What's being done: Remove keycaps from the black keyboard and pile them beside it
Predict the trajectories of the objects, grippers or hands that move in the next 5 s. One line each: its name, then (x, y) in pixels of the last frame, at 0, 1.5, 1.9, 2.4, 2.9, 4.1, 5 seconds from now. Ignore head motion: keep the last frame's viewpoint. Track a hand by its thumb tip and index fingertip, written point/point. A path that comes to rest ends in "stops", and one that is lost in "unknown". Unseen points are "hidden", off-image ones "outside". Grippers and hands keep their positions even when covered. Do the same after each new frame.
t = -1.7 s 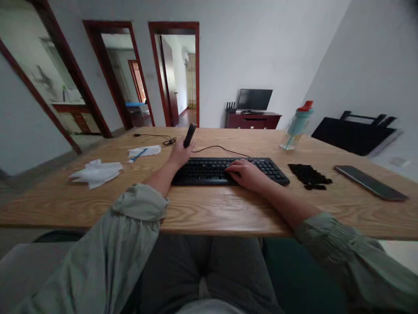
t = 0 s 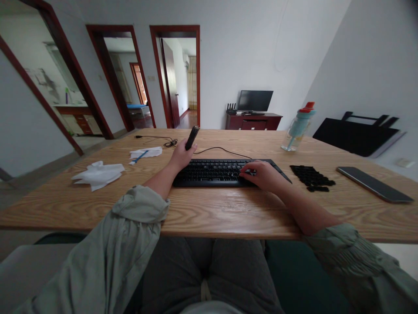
black stick-shaped keycap puller tool: (192, 138) (194, 139) (193, 138) (194, 139) (194, 139) (211, 151) (227, 150)
small black keycap: (250, 172) (237, 173) (243, 170) (290, 178) (337, 187) hidden hidden
left hand: (196, 145)/(191, 149) (198, 146)/(194, 149) (197, 146)/(194, 148) (199, 146)/(196, 148) (199, 147)/(195, 149) (209, 159)/(213, 155) (208, 163)/(207, 161)
right hand: (241, 175)/(240, 175) (229, 174)/(231, 175) (237, 170)/(238, 170) unknown

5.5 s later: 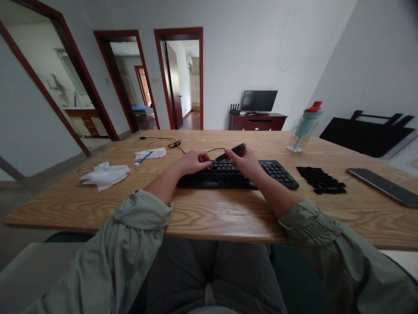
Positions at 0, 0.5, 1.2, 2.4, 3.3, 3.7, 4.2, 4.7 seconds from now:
black stick-shaped keycap puller tool: (232, 152) (233, 152) (231, 152) (226, 157) (228, 166) (230, 162) (223, 155) (219, 152)
left hand: (212, 164)/(210, 164) (211, 163)/(209, 163) (213, 169)/(211, 164) (211, 167)/(208, 168) (207, 172)/(207, 172) (208, 171)/(209, 171) (216, 168)/(219, 163) (215, 163)/(212, 162)
right hand: (225, 150)/(226, 158) (226, 149)/(228, 155) (227, 148)/(228, 158) (219, 160)/(218, 155) (223, 172)/(219, 171) (226, 169)/(220, 167) (221, 164)/(214, 160) (213, 167)/(210, 167)

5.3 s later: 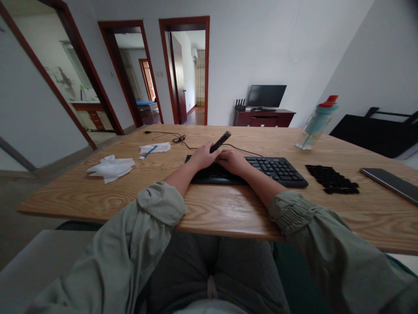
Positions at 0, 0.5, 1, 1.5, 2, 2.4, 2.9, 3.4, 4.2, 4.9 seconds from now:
black stick-shaped keycap puller tool: (219, 143) (212, 136) (218, 136) (216, 135) (213, 135) (214, 135) (214, 135) (200, 124) (185, 126) (185, 127)
left hand: (219, 151)/(218, 151) (220, 133)/(217, 141) (228, 130)/(223, 142) (224, 129)/(220, 142) (222, 129)/(218, 142) (222, 129)/(219, 142) (221, 129)/(218, 143) (209, 113)/(210, 128) (195, 117)/(193, 134) (195, 118)/(193, 135)

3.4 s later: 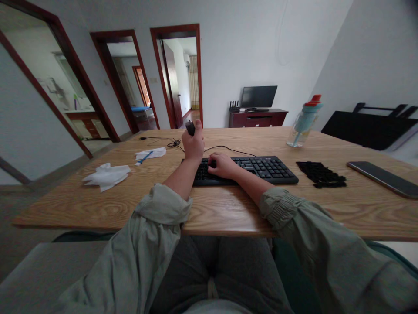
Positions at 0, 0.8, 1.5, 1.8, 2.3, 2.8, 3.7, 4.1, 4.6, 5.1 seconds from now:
black stick-shaped keycap puller tool: (191, 129) (176, 132) (176, 132) (173, 131) (176, 133) (189, 134) (209, 135) (221, 144) (226, 146) (236, 146)
small black keycap: (212, 165) (213, 166) (214, 166) (223, 168) (286, 174) (350, 180) hidden hidden hidden hidden
left hand: (198, 118)/(200, 132) (185, 123)/(185, 138) (185, 123)/(185, 140) (183, 122)/(183, 138) (185, 125)/(183, 140) unknown
right hand: (208, 168)/(208, 165) (209, 167)/(208, 165) (212, 169)/(210, 167) (221, 169)/(214, 165) (353, 182)/(363, 181) (354, 187)/(355, 184) (269, 145)/(266, 138) (223, 141)/(224, 145) (228, 140)/(228, 145) (229, 142)/(236, 152)

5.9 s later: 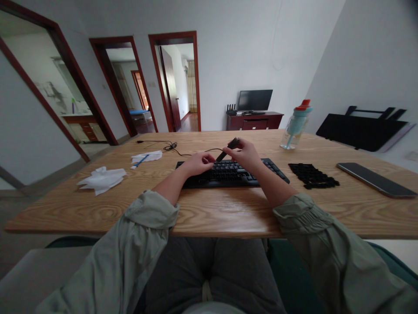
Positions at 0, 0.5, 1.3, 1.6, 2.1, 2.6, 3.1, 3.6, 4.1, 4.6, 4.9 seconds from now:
black stick-shaped keycap puller tool: (227, 150) (224, 151) (227, 153) (230, 156) (230, 153) (231, 155) (231, 153) (229, 154) (231, 154) (229, 160) (231, 160)
left hand: (214, 165)/(215, 164) (210, 168)/(213, 167) (213, 169)/(214, 171) (216, 171)/(217, 172) (211, 170)/(214, 170) (212, 171)/(213, 172) (212, 170)/(211, 171) (210, 170)/(210, 171) (212, 167)/(211, 169) (212, 169)/(210, 172) (213, 170)/(210, 173)
right hand: (223, 149)/(227, 148) (219, 154)/(223, 149) (223, 158)/(224, 152) (226, 161)/(228, 154) (224, 157)/(230, 151) (226, 160)/(230, 152) (224, 156)/(230, 151) (223, 156)/(229, 151) (224, 156)/(229, 152) (224, 164)/(223, 160) (226, 165)/(225, 160)

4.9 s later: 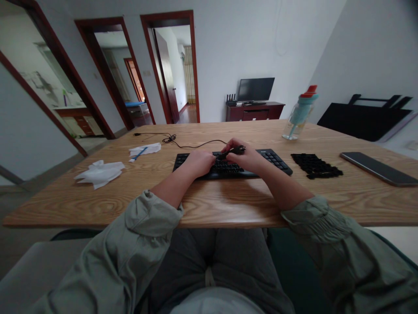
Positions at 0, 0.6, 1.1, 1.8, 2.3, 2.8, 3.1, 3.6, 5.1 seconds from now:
black stick-shaped keycap puller tool: (232, 152) (228, 148) (223, 145) (221, 143) (222, 143) (219, 143) (219, 142) (221, 142) (210, 127)
left hand: (214, 162)/(211, 165) (216, 156)/(214, 150) (219, 154)/(219, 151) (217, 152)/(221, 147) (216, 154)/(219, 147) (213, 151)/(217, 145) (212, 151)/(217, 146) (214, 150)/(217, 145) (212, 144)/(211, 140)
right hand: (227, 157)/(225, 152) (225, 153)/(226, 147) (222, 151)/(219, 147) (221, 146)/(220, 142) (222, 140)/(224, 142) (218, 142)/(220, 145) (217, 141)/(218, 142) (216, 143)/(219, 144) (310, 295)/(304, 272)

